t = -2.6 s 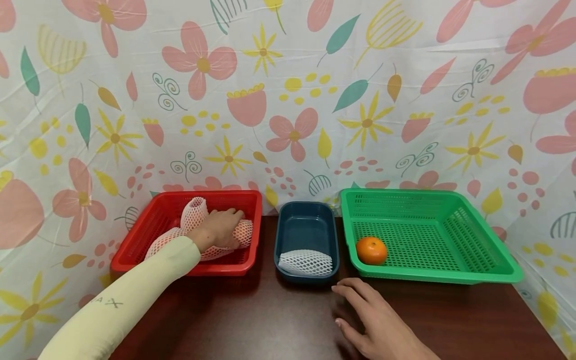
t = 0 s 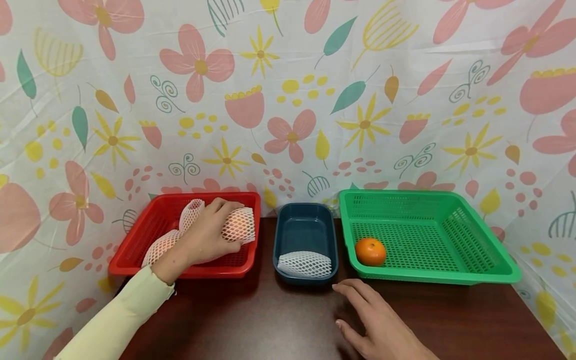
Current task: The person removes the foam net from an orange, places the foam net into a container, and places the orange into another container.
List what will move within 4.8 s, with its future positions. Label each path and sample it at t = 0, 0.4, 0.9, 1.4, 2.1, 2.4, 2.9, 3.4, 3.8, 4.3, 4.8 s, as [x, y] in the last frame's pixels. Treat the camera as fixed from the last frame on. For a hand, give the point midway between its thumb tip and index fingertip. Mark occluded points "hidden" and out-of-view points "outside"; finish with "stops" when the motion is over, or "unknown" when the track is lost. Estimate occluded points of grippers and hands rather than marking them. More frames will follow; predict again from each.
orange: [235, 225] [239, 230] [249, 243] [262, 261] [280, 280] [284, 287] [291, 298] [295, 300] [297, 300] [301, 298] [304, 298]
white foam net: [239, 225] [242, 229] [252, 243] [266, 260] [283, 280] [287, 287] [294, 299] [298, 301] [299, 301] [302, 299] [306, 300]
left hand: [252, 225] [256, 229] [267, 244] [282, 259] [296, 280] [301, 286] [311, 296] [315, 298] [317, 296] [321, 295] [325, 294]
right hand: [343, 305] [343, 305] [343, 305] [343, 303] [343, 302] [342, 301] [341, 301] [333, 309] [328, 304] [325, 306] [320, 308]

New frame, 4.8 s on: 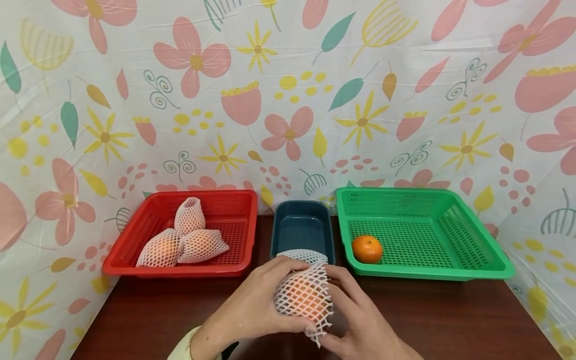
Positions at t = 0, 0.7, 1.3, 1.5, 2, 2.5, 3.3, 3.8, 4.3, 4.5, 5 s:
orange: [302, 297] [305, 299] [315, 304] [318, 305] [322, 302] [328, 299] [339, 285] [346, 278] [358, 274] [363, 271] [375, 262]
white foam net: [304, 299] [306, 301] [306, 300] [306, 300] [307, 294] [303, 287] [296, 277] [293, 262] [296, 242] [298, 241] [304, 235]
left hand: [323, 293] [324, 294] [319, 295] [317, 295] [306, 289] [301, 282] [294, 272] [289, 259] [290, 249] [293, 249] [301, 244]
right hand: [318, 307] [320, 311] [327, 311] [329, 312] [332, 304] [336, 299] [344, 289] [352, 282] [364, 278] [370, 274] [380, 265]

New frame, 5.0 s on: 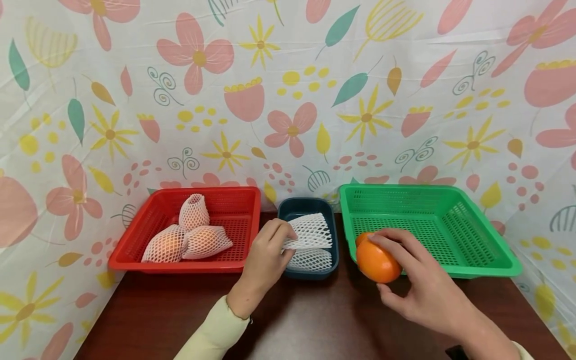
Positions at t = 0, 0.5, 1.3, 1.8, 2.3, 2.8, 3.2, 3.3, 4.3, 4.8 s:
orange: [379, 259] [392, 245] [399, 227] [399, 231] [400, 239] [400, 244] stops
left hand: [304, 241] [308, 237] [309, 242] [316, 248] [318, 251] [318, 251] [318, 251] stops
right hand: [384, 262] [397, 247] [402, 229] [403, 232] [405, 242] [404, 246] stops

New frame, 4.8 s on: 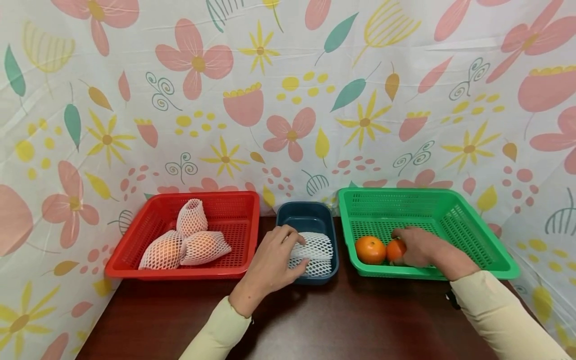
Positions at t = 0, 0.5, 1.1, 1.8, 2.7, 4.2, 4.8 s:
left hand: [315, 252] [314, 250] [312, 248] [302, 248] [290, 250] [243, 244] [236, 239]
right hand: [401, 251] [400, 242] [400, 232] [389, 239] [372, 259] [347, 292] [346, 296]

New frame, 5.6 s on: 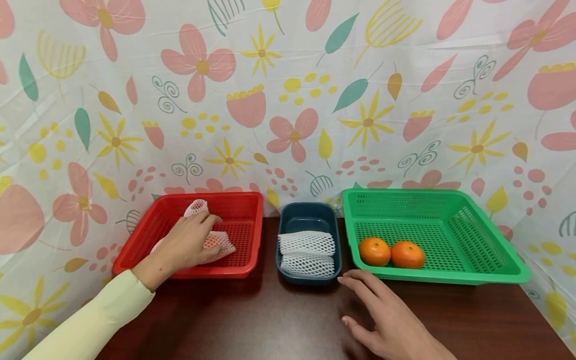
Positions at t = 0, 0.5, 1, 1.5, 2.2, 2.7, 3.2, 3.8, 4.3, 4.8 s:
orange in white foam net: [210, 245] [210, 245] [210, 246] [211, 245] [211, 245] [212, 241] [212, 237] [212, 232] [213, 229] [217, 228]

